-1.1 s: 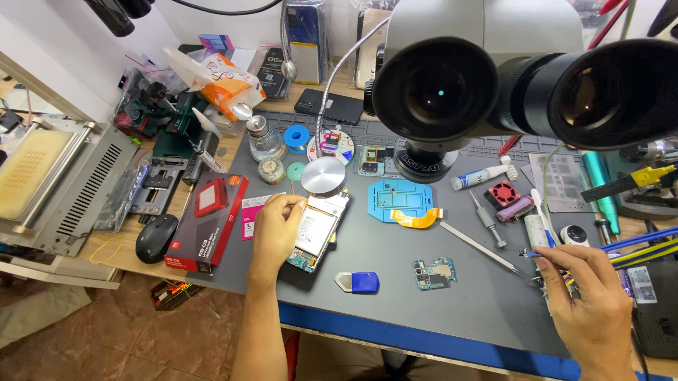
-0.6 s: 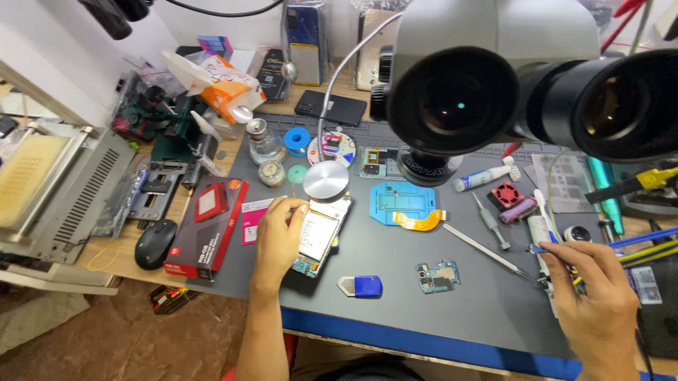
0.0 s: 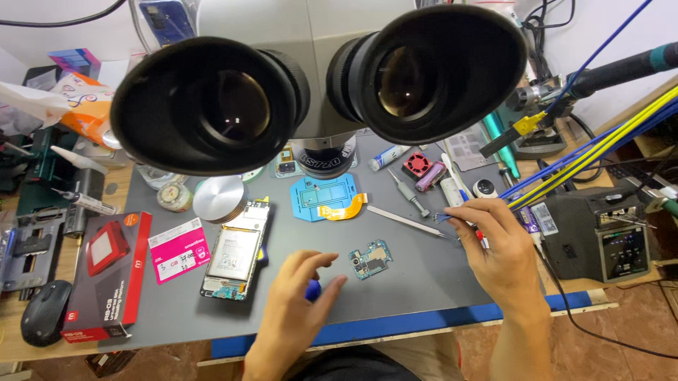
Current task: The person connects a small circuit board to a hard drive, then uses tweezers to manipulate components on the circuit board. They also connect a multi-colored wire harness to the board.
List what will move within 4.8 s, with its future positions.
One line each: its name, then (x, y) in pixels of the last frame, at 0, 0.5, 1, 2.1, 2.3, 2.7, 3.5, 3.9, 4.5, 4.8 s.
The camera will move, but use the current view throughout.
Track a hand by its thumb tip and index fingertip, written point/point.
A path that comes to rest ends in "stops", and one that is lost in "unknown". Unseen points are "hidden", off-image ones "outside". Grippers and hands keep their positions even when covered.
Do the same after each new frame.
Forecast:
small teal circuit board: (371, 259) (372, 260) (395, 237) (413, 219) (412, 219) (409, 217) (413, 220) (418, 219) (416, 216) (413, 216)
blue and yellow wire harness: (588, 155) (627, 126) (649, 125) (667, 121) (671, 122) (667, 123) (672, 120) (669, 120) stops
left hand: (342, 280)/(335, 256) (368, 279)/(359, 252) (396, 259)/(378, 234) (417, 241)/(402, 207) (415, 238)/(401, 210) (410, 235)/(398, 213) (436, 235)/(408, 211) (440, 233)/(419, 209) (439, 230)/(414, 205) (437, 229)/(411, 206)
right hand: (454, 219)/(450, 209) (457, 223)/(454, 216) (462, 226)/(455, 214) (462, 235)/(465, 221) (462, 231)/(475, 231) (466, 240)/(457, 233) (464, 244)/(467, 234) (468, 240)/(467, 232) (465, 238)/(462, 227) (463, 239)/(460, 227)

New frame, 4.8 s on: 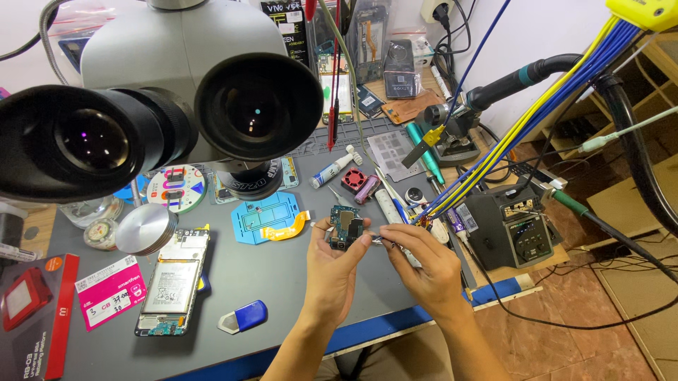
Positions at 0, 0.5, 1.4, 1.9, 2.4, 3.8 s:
small teal circuit board: (345, 228) (345, 230) (352, 232) (353, 233) (360, 235) (353, 224)
blue and yellow wire harness: (521, 127) (521, 124) (525, 125) (522, 131) (520, 130) (492, 145)
left hand: (366, 237)/(344, 218) (368, 240)/(343, 222) (372, 243)/(352, 223) (373, 244)/(356, 223) (378, 246)/(361, 225) (374, 230)/(355, 215)
right hand: (388, 243)/(383, 233) (388, 239)/(382, 232) (389, 244)/(382, 233) (405, 242)/(402, 221) (400, 242)/(397, 239) (424, 235)/(422, 231)

